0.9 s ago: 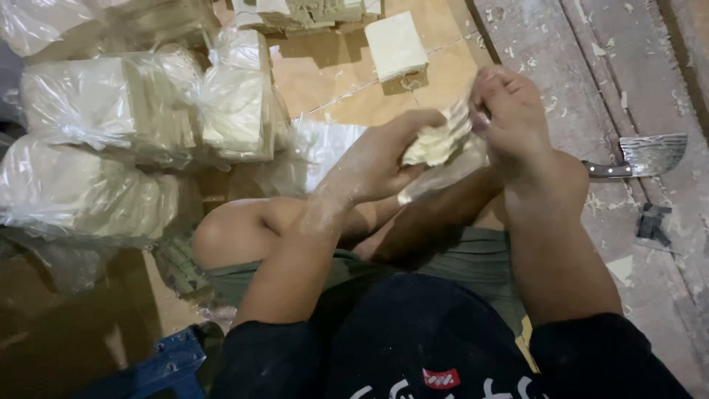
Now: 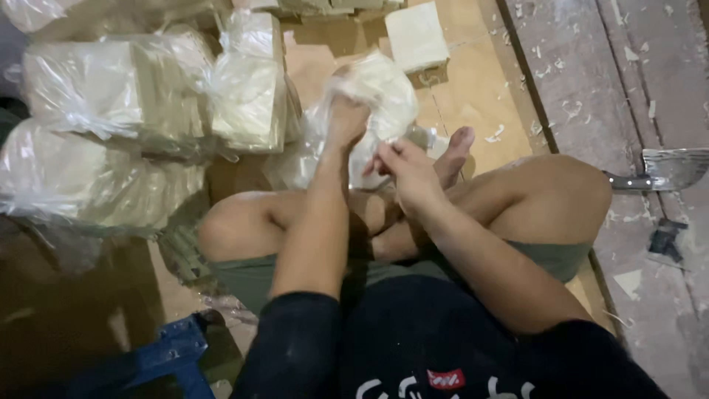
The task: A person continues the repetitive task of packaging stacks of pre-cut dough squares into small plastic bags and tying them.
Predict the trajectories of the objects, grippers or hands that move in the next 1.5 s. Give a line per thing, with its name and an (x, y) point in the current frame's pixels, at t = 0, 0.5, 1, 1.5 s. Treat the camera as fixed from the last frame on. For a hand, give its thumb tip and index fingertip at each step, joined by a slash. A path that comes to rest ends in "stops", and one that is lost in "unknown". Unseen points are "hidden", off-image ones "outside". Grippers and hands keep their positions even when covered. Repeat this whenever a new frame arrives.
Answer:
stack of dough squares: (380, 94) (366, 127) (366, 134) (380, 140)
small clear plastic bag: (371, 113) (364, 125) (365, 131) (378, 129)
left hand: (360, 95)/(350, 81) (321, 94)/(335, 89) (320, 113)/(325, 110) (368, 115)/(374, 114)
right hand: (378, 149)/(374, 163) (397, 129)/(397, 140) (395, 132)/(401, 146) (378, 112)/(368, 100)

